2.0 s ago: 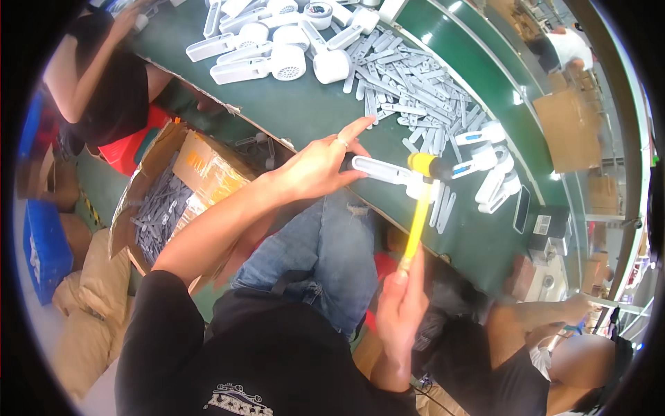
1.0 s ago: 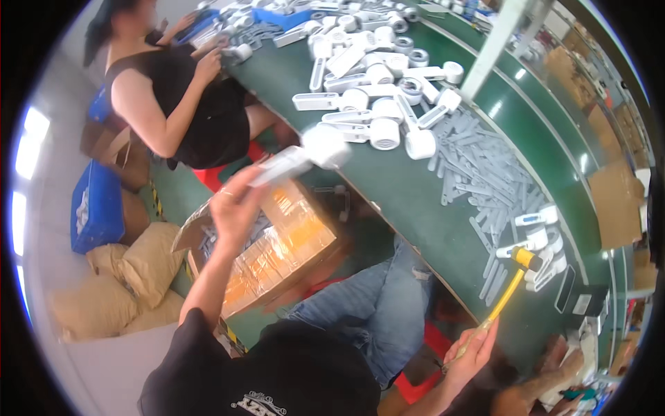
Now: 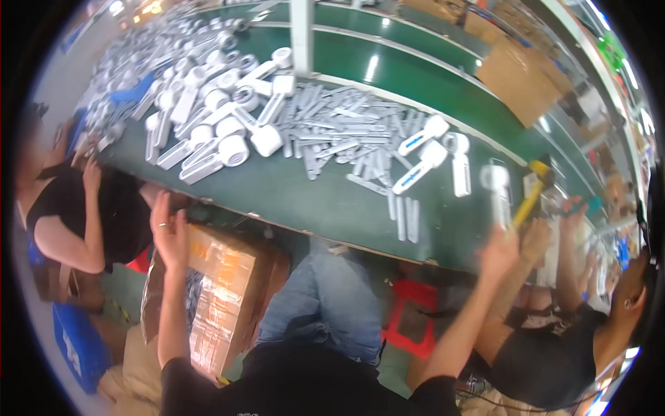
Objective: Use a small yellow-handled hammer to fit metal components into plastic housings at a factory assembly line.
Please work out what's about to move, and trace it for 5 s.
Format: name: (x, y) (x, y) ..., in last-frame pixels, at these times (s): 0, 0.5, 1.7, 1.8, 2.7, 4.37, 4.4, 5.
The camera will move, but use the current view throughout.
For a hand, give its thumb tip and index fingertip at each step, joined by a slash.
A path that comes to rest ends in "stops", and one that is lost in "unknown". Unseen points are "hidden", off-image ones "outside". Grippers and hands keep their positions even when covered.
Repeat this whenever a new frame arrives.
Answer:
yellow-handled hammer: (526, 206) (384, 197) (395, 184) (385, 187) (411, 214) (408, 237) (411, 237) (401, 231)
white plastic housing: (500, 196) (345, 213) (352, 217) (348, 218) (358, 222) (360, 200) stops
flat grey strip: hidden hidden (361, 217) (360, 219) (372, 224) (351, 198) stops
left hand: (180, 214)/(166, 194) (340, 177)/(345, 172) (347, 223)/(351, 192) (347, 221)/(351, 195) (351, 224)/(365, 218) (334, 211)/(344, 193) (334, 209)/(343, 194) (338, 210)/(348, 183)
right hand: (498, 224)/(499, 226) (375, 236)/(375, 220) (376, 221)/(377, 220) (376, 224)/(376, 222) (409, 245)/(413, 226) (404, 286)/(413, 257) (406, 287)/(416, 256) (388, 287)/(401, 255)

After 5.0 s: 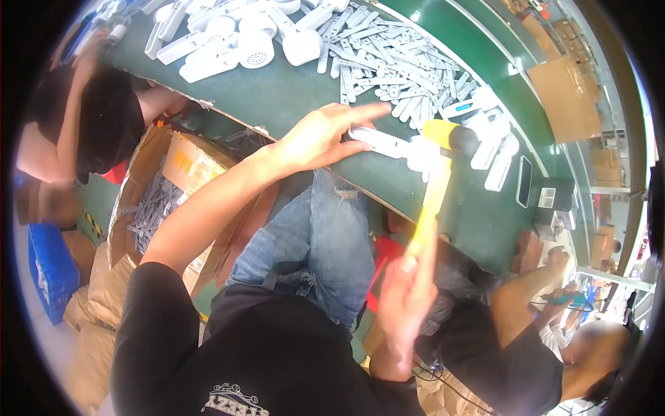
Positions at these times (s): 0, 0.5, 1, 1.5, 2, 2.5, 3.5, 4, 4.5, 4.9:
yellow-handled hammer: (433, 198) (458, 194) (458, 218) (508, 185) (507, 193) (411, 146) (478, 168) (407, 138) (426, 156) (427, 177)
white plastic housing: (397, 147) (358, 140) (131, 87) hidden hidden hidden hidden hidden hidden hidden
white plastic housing: (502, 163) (502, 163) (502, 163) (502, 163) (461, 174) (356, 149) (373, 157) (367, 159) (370, 157) (376, 164)
flat grey strip: (378, 140) (339, 141) (127, 100) hidden hidden hidden hidden hidden hidden hidden
flat grey strip: hidden hidden hidden hidden hidden hidden (419, 155) (375, 166) (379, 165) (385, 171)
left hand: (364, 150)/(386, 123) (323, 153)/(329, 137) (124, 104)/(116, 100) (145, 45)/(135, 40) (193, 124)/(192, 98) (326, 98)/(338, 92) (357, 136)/(366, 102) (356, 161)/(373, 140) (355, 162)/(368, 150) (362, 163)/(380, 162)
right hand: (403, 256)/(424, 224) (436, 241)/(453, 214) (443, 253)/(454, 232) (480, 187)/(497, 191) (464, 220)/(467, 209) (386, 185)/(397, 163) (431, 176)/(426, 168) (386, 175)/(385, 165) (396, 168)/(390, 167) (413, 210)/(416, 188)

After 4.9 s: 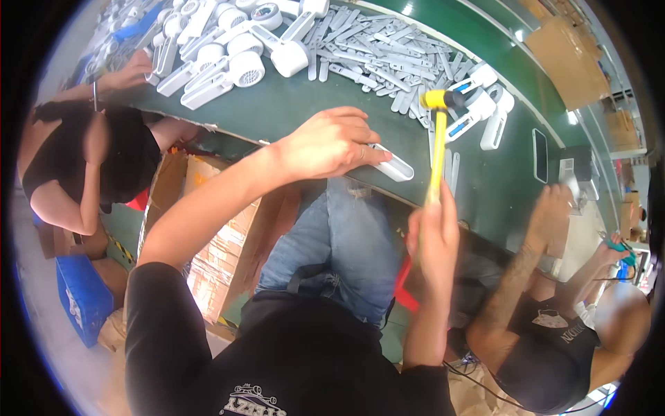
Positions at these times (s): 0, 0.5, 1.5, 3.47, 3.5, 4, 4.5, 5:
yellow-handled hammer: (436, 164) (446, 223) (452, 215) (470, 110) (477, 110) (390, 132) (420, 125) (442, 131)
white plastic housing: (380, 158) (382, 159) (378, 141) (151, 67) stops
white plastic housing: (470, 118) (470, 118) (470, 118) (470, 118) (470, 118) (353, 146) (358, 149) (366, 150)
flat grey strip: (393, 164) (395, 164) (361, 156) hidden hidden hidden hidden hidden
flat grey strip: hidden hidden hidden hidden hidden hidden (368, 125) (384, 154)
left hand: (368, 159)/(386, 156) (376, 161)/(390, 155) (365, 149)/(385, 150) (155, 83)/(144, 80) (158, 87)/(145, 82) (295, 94)/(309, 81) (346, 116)/(350, 114) (360, 160)/(374, 117)
right hand: (426, 200)/(428, 177) (431, 272)/(443, 240) (442, 262)/(447, 231) (446, 127)/(461, 143) (451, 126)/(462, 142) (387, 176)/(393, 159) (395, 167)/(404, 153) (411, 169)/(407, 159)

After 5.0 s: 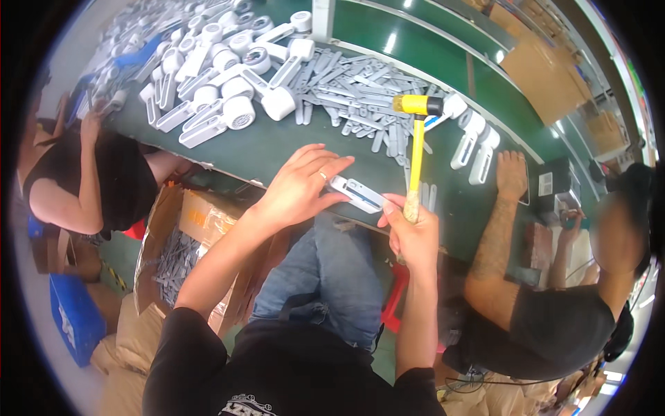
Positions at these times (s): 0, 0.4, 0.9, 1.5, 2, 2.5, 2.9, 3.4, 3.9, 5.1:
yellow-handled hammer: (416, 166) (383, 157) (402, 172) (401, 244) (408, 241) (413, 224) (418, 217) (420, 210) (439, 184) (411, 177)
white plastic housing: (346, 189) (352, 193) (357, 196) (355, 191) (363, 196) (370, 169) (373, 171) (326, 170) (142, 101) hidden
flat grey strip: (363, 191) (359, 197) (364, 197) (363, 196) (366, 203) (352, 176) (350, 177) (298, 181) hidden hidden
left hand: (341, 197)/(352, 159) (337, 196)/(348, 176) (341, 197)/(354, 188) (346, 195)/(358, 189) (348, 197)/(365, 190) (339, 194)/(349, 176) (341, 194)/(346, 171) (296, 195)/(290, 175) (146, 100)/(137, 97) (329, 146)/(345, 129)
right hand: (388, 203)/(384, 194) (370, 202)/(367, 194) (374, 197)/(371, 197) (402, 287)/(408, 259) (407, 280)/(415, 253) (409, 272)/(419, 241) (406, 272)/(417, 240) (402, 253)/(422, 225) (411, 222)/(424, 212) (390, 218)/(402, 196)

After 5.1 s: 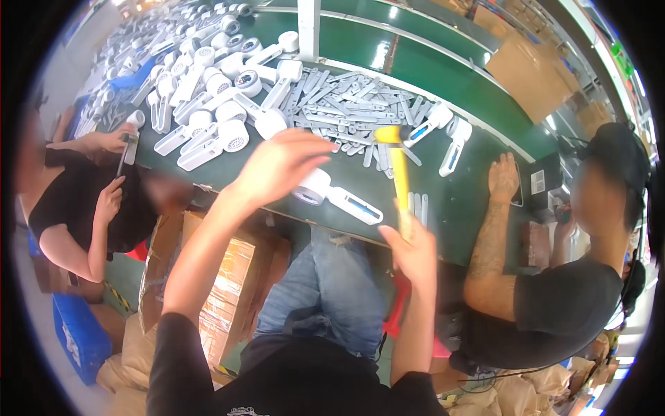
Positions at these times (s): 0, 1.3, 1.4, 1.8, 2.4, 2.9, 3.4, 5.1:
yellow-handled hammer: (401, 187) (390, 173) (386, 169) (399, 181) (416, 249) (399, 250) (410, 255) (365, 227)
white plastic housing: (338, 197) (345, 202) (343, 202) (348, 207) (350, 206) (349, 206) (351, 208) (337, 190)
flat grey strip: hidden (356, 206) (356, 207) (360, 211) (363, 209) (361, 209) (365, 211) (324, 199)
left hand: (319, 163)/(333, 146) (337, 206)/(344, 182) (336, 204)/(344, 189) (335, 205)/(343, 195) (345, 210)/(357, 204) (346, 211)/(357, 207) (346, 210)/(357, 204) (323, 213)/(308, 164)
right hand: (383, 229)/(394, 207) (369, 211)/(367, 202) (368, 210)/(366, 203) (374, 206)/(372, 205) (414, 296)/(421, 268) (406, 292)/(411, 264) (412, 293)/(417, 263) (377, 273)/(379, 243)

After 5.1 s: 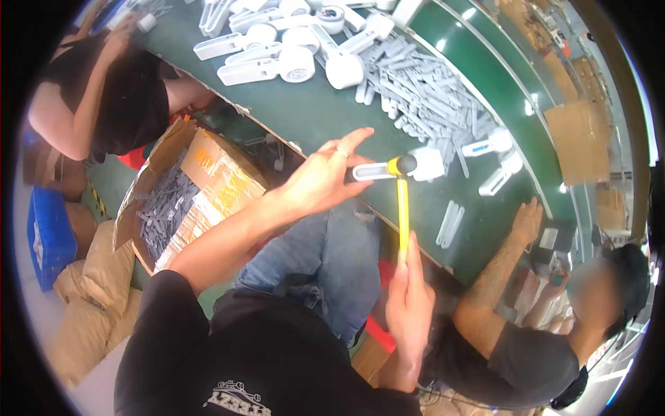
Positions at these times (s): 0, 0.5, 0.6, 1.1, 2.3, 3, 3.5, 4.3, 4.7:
yellow-handled hammer: (403, 215) (380, 210) (415, 215) (502, 207) (487, 223) (482, 200) (448, 169) (464, 215) (436, 253)
white plastic housing: (395, 168) (395, 165) (403, 169) outside hidden hidden hidden hidden hidden
white plastic housing: (501, 175) (501, 175) (501, 175) (501, 175) (501, 175) (404, 186) (393, 184) (402, 188) (402, 188)
left hand: (364, 183)/(372, 128) (362, 181)/(360, 128) (365, 182)/(369, 147) (266, 1)/outside (436, 144)/(444, 139) (399, 181)/(408, 169) (383, 185)/(402, 170) (392, 188)/(407, 189) (395, 190)/(409, 189)
right hand: (399, 267)/(410, 236) (389, 262)/(399, 229) (404, 265)/(417, 234) (469, 216)/(475, 219) (444, 223)/(454, 213) (431, 209)/(428, 202) (417, 199)/(414, 194) (443, 248)/(447, 227) (424, 294)/(437, 266)

